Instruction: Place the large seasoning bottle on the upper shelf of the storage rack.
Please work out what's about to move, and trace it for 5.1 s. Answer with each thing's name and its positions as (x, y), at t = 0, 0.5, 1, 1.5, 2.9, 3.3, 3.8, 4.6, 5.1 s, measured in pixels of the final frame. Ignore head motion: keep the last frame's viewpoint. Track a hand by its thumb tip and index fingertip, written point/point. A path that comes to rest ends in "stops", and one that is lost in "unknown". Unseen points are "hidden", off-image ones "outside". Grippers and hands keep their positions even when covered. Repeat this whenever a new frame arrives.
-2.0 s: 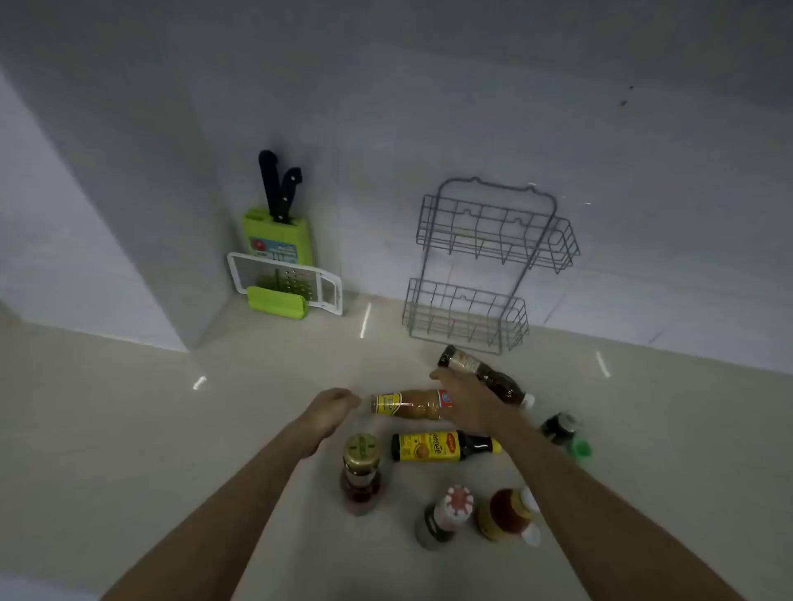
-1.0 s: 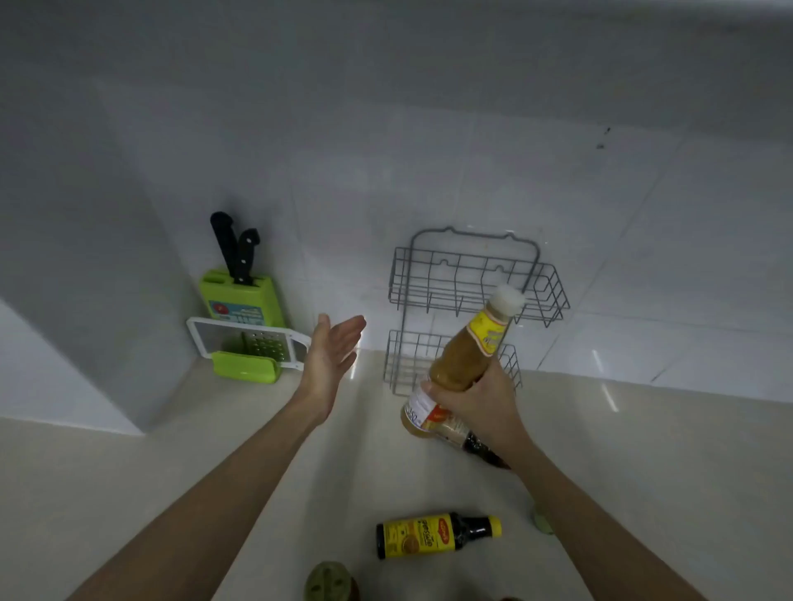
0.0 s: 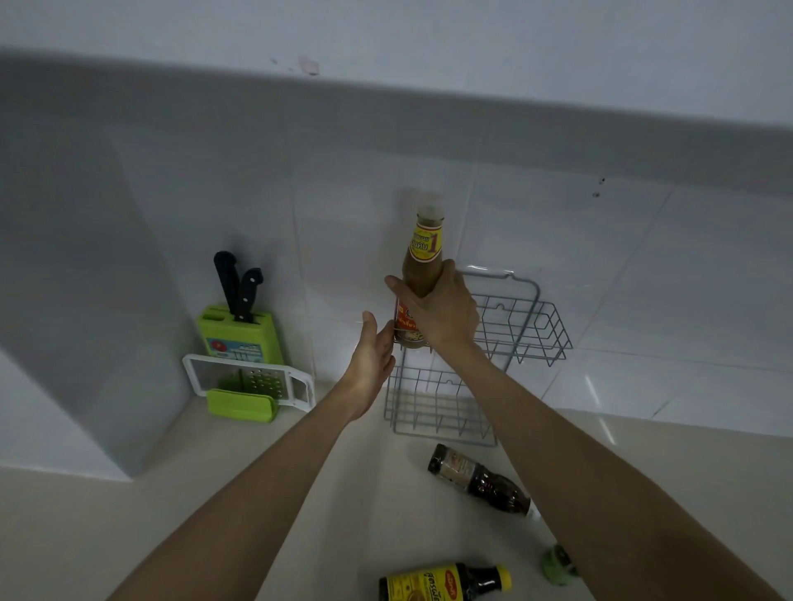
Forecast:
dark fish sauce bottle with white cap: (481, 481) (481, 481) (481, 481) (477, 479) (476, 293) (460, 294) stops
left hand: (370, 311)/(393, 321) (371, 315)/(389, 321) (398, 383)/(404, 381) (414, 398)/(420, 397) (414, 302)/(406, 284) (415, 302)/(401, 291) stops
right hand: (387, 278)/(429, 275) (399, 281)/(426, 280) (477, 410)/(482, 409) (501, 503)/(502, 474) (467, 264)/(483, 252) (441, 296)/(462, 264) (435, 321)/(465, 283) (447, 321)/(455, 287) (440, 316)/(457, 283)

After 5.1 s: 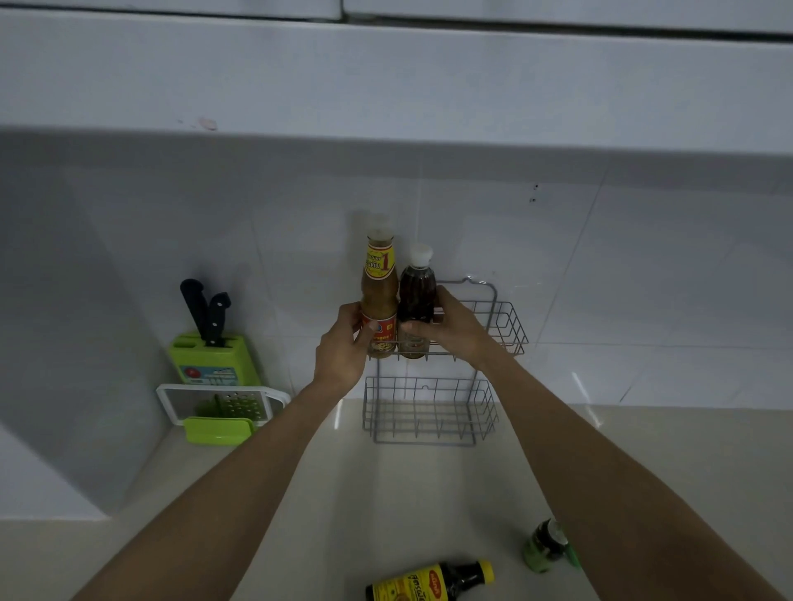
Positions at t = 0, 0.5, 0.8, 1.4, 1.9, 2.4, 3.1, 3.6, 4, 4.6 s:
Maggi bottle with yellow cap: (429, 584) (429, 584) (429, 584) (429, 584) (426, 590) (415, 573) (496, 274) (452, 309) stops
left hand: (372, 317)/(363, 306) (371, 318)/(362, 305) (372, 320)/(363, 305) (377, 333)/(356, 299) (373, 488)/(388, 480) (376, 486)/(384, 463) (395, 337)/(355, 295) (411, 335)/(388, 292) (415, 345)/(385, 293) (364, 401)/(366, 375)
right hand: (400, 323)/(416, 291) (407, 322)/(421, 299) (403, 328)/(420, 300) (406, 330)/(431, 286) outside/(464, 552) (446, 548)/(458, 539) (510, 240)/(518, 232) (447, 286)/(449, 281) (439, 338)/(449, 312) (464, 379)/(455, 357)

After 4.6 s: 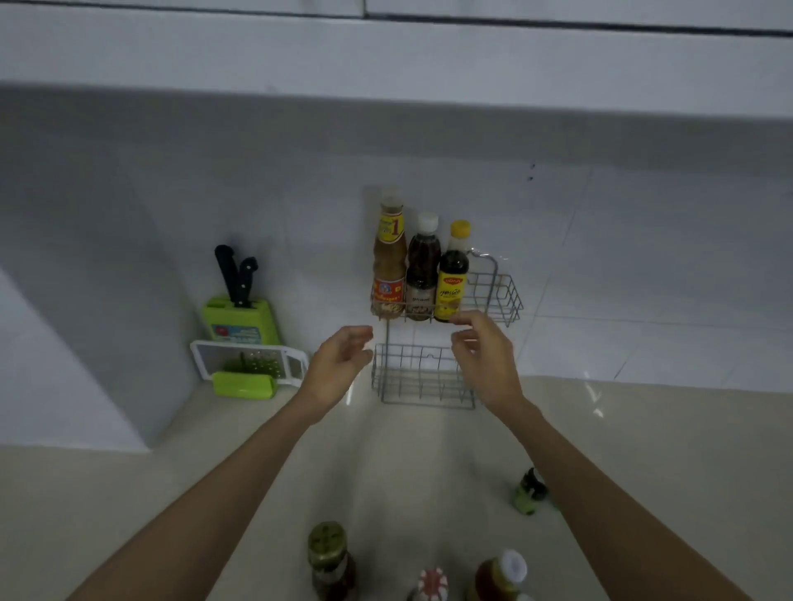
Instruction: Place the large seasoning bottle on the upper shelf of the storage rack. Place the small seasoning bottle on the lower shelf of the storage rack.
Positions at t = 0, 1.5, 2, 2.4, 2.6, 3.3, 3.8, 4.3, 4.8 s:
red sauce bottle with gold cap: (331, 566) (350, 561) (338, 565) (349, 525) (375, 460) (402, 377) (390, 351) (381, 356) (378, 356)
left hand: (369, 356)/(371, 334) (381, 535)/(384, 528) (372, 539)/(371, 528) (384, 476)/(378, 470) (398, 501)/(383, 441) (369, 435)/(357, 385) (372, 413)/(361, 376) stops
right hand: (457, 339)/(450, 319) (346, 446)/(364, 438) (349, 448)/(361, 426) (347, 418)/(372, 431) (362, 360)/(387, 377) (390, 393)/(410, 375) (383, 365)/(395, 356) (370, 362)/(388, 346) (383, 366)/(388, 349)

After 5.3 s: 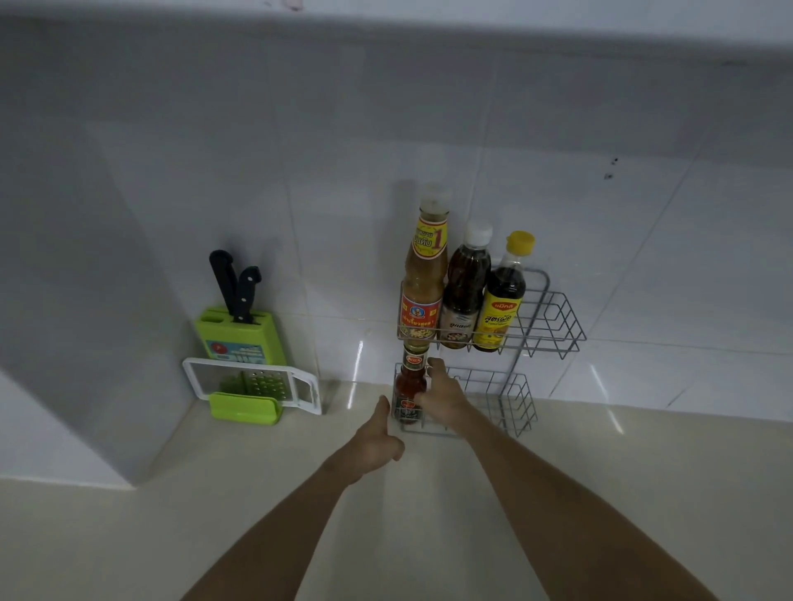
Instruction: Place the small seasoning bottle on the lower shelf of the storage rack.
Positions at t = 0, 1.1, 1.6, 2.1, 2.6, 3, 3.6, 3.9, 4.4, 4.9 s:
red and white bottle cap: hidden outside outside outside outside outside (430, 575) (427, 572) (423, 508) (440, 556)
left hand: (399, 452)/(382, 397) outside outside outside outside outside (417, 578)/(413, 584) (414, 574)/(408, 579) (430, 564)/(428, 572) outside
right hand: (417, 393)/(428, 362) outside outside/(497, 559) outside/(504, 530) (473, 582)/(480, 561) (498, 506)/(494, 522) (440, 586)/(420, 557) (435, 580)/(427, 560) (425, 503)/(405, 480) (441, 534)/(408, 521)

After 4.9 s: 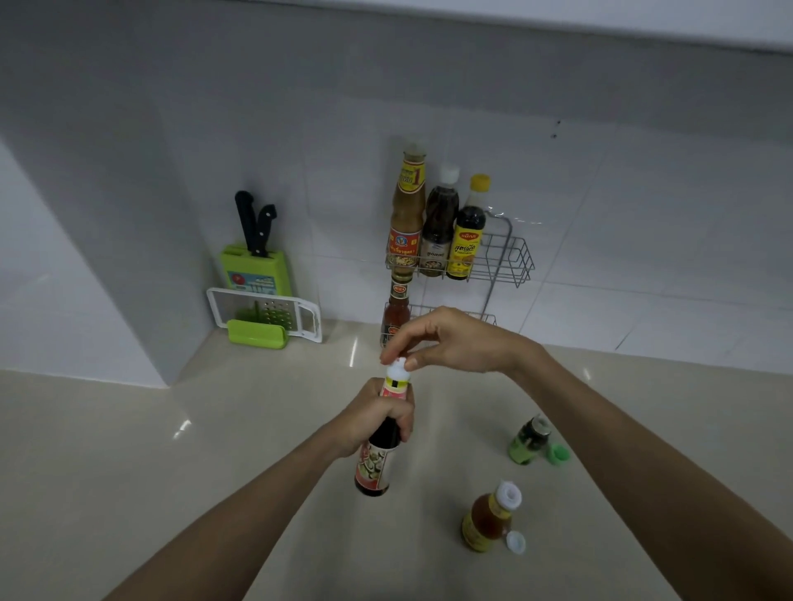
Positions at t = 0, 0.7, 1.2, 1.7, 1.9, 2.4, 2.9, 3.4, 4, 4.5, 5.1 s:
dark oyster sauce bottle with picture label: (384, 434) (384, 435) (379, 423) (375, 432) (371, 415) (371, 413) (411, 359) (419, 363) (432, 307) (424, 317) (422, 319)
red and white bottle cap: (401, 361) (408, 364) hidden hidden hidden hidden (426, 278) (441, 300) (445, 296) (433, 287) (428, 286)
left hand: (406, 427)/(404, 426) (411, 424)/(409, 428) (416, 405)/(412, 408) (402, 428)/(400, 427) (405, 398)/(400, 400) (406, 391)/(402, 396) (416, 423)/(410, 388) (426, 418)/(412, 393) (400, 340)/(380, 302) (404, 343)/(398, 306) (401, 340)/(393, 306)
right hand: (405, 363)/(383, 355) (398, 363)/(390, 351) (406, 323)/(427, 344) (399, 352)/(429, 357) (403, 339)/(420, 349) (402, 344)/(410, 342) (410, 293)/(423, 300) (411, 365)/(419, 338) (422, 316)/(434, 301) (420, 321)/(427, 300) (412, 324)/(425, 307)

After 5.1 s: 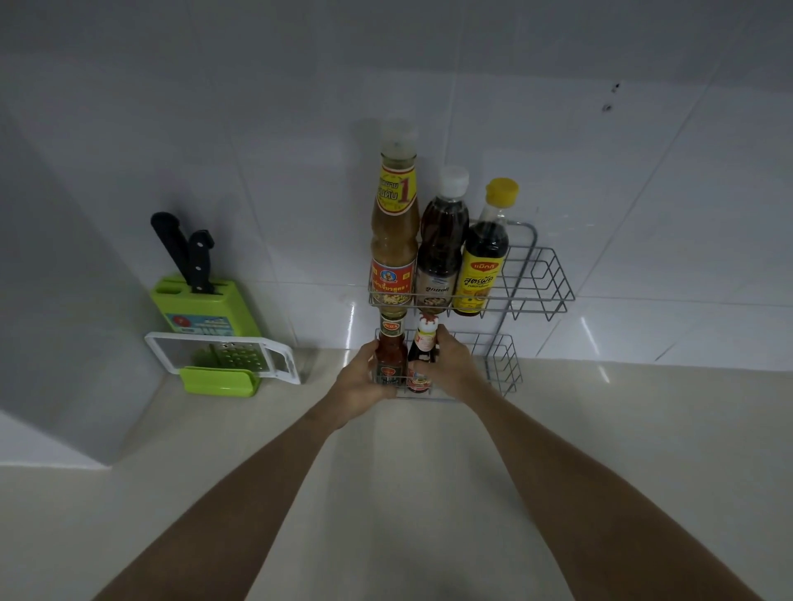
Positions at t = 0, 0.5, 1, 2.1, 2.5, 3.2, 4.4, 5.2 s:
orange chili sauce bottle with yellow label: outside outside outside outside outside outside (484, 583) (492, 382)
white bottle cap: hidden hidden hidden outside outside outside outside (549, 379)
left hand: (398, 396)/(385, 343) (400, 390)/(381, 336) (402, 429)/(386, 368) outside outside outside outside/(517, 592) (464, 466)/(420, 390)
right hand: (411, 366)/(426, 340) (414, 367)/(430, 340) (448, 386)/(465, 351) outside (585, 590)/(551, 548) outside (491, 519)/(535, 553) (485, 402)/(504, 373)

